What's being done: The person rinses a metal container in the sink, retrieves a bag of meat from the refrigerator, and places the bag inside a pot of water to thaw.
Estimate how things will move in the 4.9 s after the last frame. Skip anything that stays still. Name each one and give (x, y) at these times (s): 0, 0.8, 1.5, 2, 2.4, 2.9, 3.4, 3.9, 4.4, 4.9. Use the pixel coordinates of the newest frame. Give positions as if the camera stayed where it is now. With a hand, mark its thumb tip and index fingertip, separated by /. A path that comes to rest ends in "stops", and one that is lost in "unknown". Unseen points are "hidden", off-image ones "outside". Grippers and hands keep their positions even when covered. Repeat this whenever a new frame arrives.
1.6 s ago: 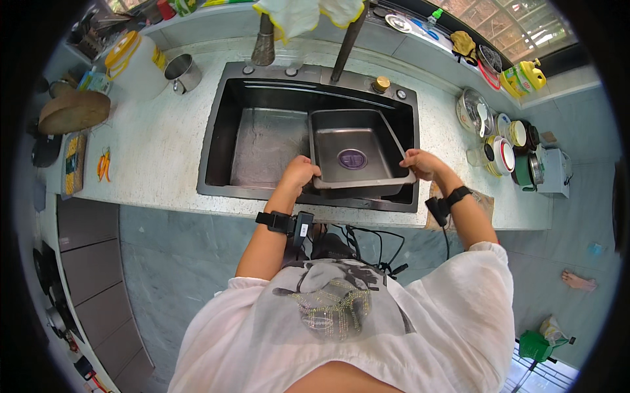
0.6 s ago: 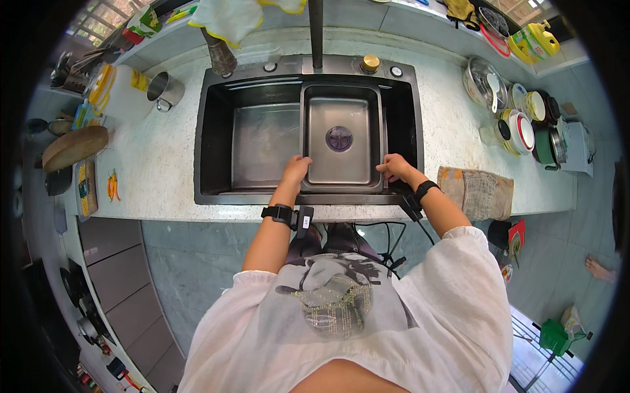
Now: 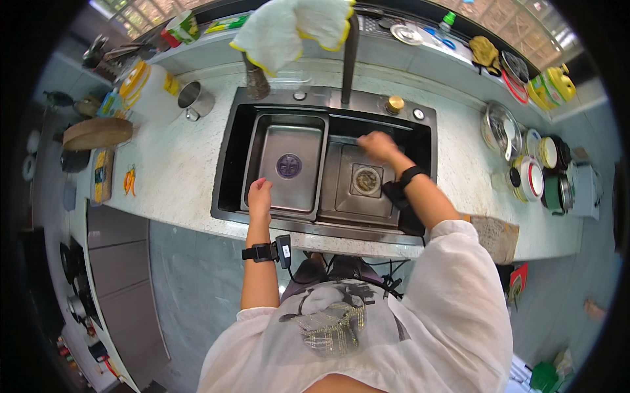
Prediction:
left hand: (270, 183)/(266, 180) (250, 127)/(253, 126) (265, 110)/(269, 110) (267, 111)/(270, 109) (267, 111)/(270, 108) (269, 107)/(273, 104) (273, 108)/(273, 107) (268, 108)/(275, 109) (252, 153)/(253, 151) (256, 196)/(255, 200)
right hand: (359, 141)/(367, 148) (385, 107)/(397, 102) (380, 101)/(390, 95) (279, 105)/(276, 108) (275, 104)/(274, 109) (274, 107)/(274, 110) (289, 106)/(291, 116) (394, 111)/(403, 99) (391, 102)/(402, 99) (323, 197)/(331, 198)

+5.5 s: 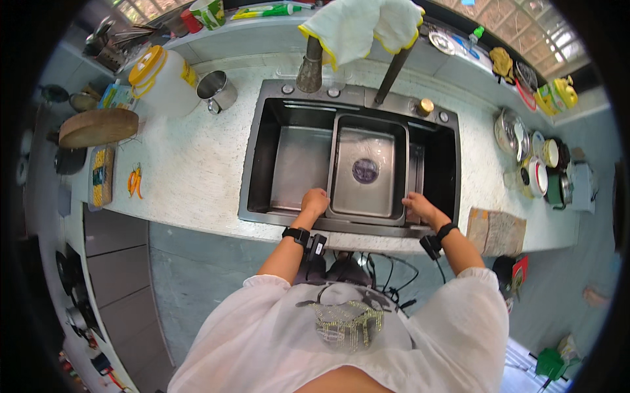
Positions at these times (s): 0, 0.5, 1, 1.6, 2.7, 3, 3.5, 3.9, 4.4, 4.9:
rectangular metal basin: (367, 169) (414, 177) (394, 198) (365, 192) (358, 172) (369, 176) (378, 174) (401, 175) (340, 169) (305, 171)
left hand: (326, 200)/(323, 199) (371, 192)/(368, 193) (344, 201)/(347, 205) (326, 196)/(331, 202) (312, 187)/(309, 171) (325, 193)/(313, 183) (326, 194)/(322, 184) (240, 193)/(243, 185) (230, 189)/(235, 181) (242, 166)/(242, 166)
right hand: (402, 199)/(404, 202) (446, 194)/(449, 195) (417, 142)/(426, 144) (406, 136)/(417, 136) (392, 189)/(398, 187) (392, 194)/(397, 194) (406, 196)/(412, 199) (433, 197)/(436, 203) (373, 192)/(384, 195) (441, 215)/(438, 215)

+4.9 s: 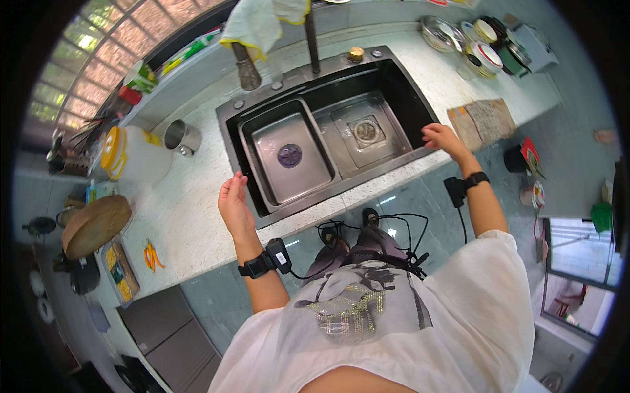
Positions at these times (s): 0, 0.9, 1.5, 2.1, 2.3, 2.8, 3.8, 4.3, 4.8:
left hand: (234, 177)/(234, 178) (421, 119)/(411, 112) (539, 251)/(533, 241) (550, 315)/(547, 311) (551, 335)/(549, 331) (542, 363)/(540, 360) outside stops
right hand: (425, 130)/(423, 132) (412, 340)/(410, 338) (432, 365)/(428, 366) (457, 388)/(454, 389) outside outside outside stops

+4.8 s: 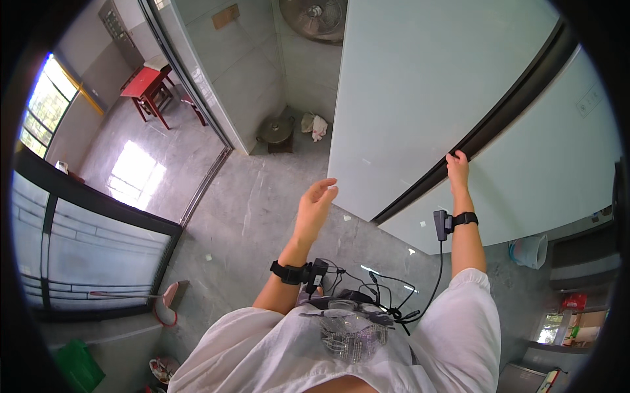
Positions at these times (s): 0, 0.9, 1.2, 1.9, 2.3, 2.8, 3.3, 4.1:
white cloth with pink pattern: (319, 128) (319, 128) (319, 128) (319, 128) (324, 133) (322, 132) (312, 81) (312, 54)
left hand: (333, 189)/(335, 182) (241, 148)/(248, 148) (263, 122)/(268, 123) (281, 110)/(285, 113) (279, 110)/(282, 112) (273, 104)/(277, 106) (285, 78)/(287, 77) (300, 43)/(300, 45)
right hand: (447, 154)/(452, 152) (295, 144)/(297, 147) (302, 129)/(302, 131) (318, 126)/(318, 129) (319, 129)/(321, 134) (329, 120)/(328, 121) (319, 67)/(321, 66) (322, 18)/(320, 17)

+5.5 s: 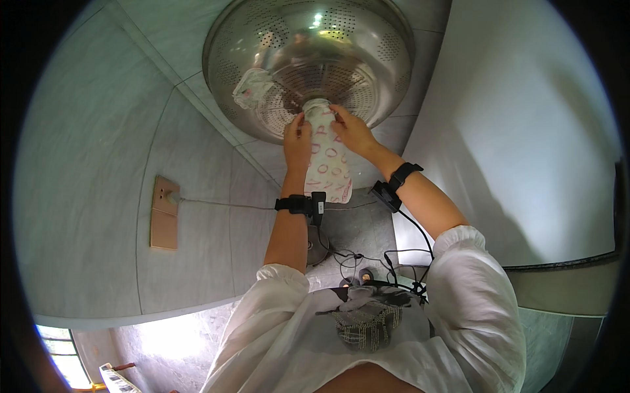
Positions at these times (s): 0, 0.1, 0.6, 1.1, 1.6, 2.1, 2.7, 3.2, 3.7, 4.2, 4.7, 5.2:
left hand: (307, 123)/(302, 115) (310, 123)/(306, 113) (306, 168)/(299, 164) (443, 246)/(443, 233) (534, 347)/(538, 343) (568, 297)/(568, 284) (571, 259)/(583, 273) (565, 258)/(578, 277) (565, 291)/(578, 305) (563, 300)/(575, 310) (558, 305)/(566, 317) (557, 308)/(560, 310)
right hand: (332, 124)/(331, 108) (333, 123)/(334, 107) (389, 163)/(391, 160) (505, 302)/(507, 300) (547, 375)/(544, 378) outside (551, 368)/(549, 369) (565, 345)/(563, 346) (576, 313)/(574, 314) (585, 276)/(584, 275) (588, 256)/(590, 243) (592, 237)/(593, 221)

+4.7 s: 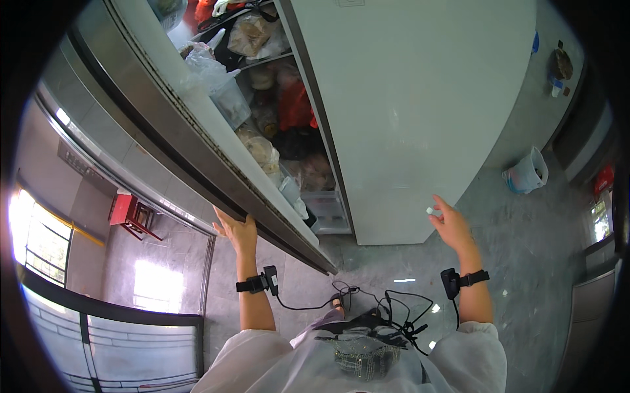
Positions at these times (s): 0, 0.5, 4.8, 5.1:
white refrigerator door: (177, 142) (166, 140) hidden (145, 130)
clear bag of meat: (288, 75) (288, 75) (295, 63) (309, 71)
left hand: (249, 215)/(213, 202) (246, 217)/(226, 204) unknown
right hand: (432, 218)/(436, 197) (388, 167)/(386, 144) (306, 80)/(313, 73) (330, 86)/(324, 82)

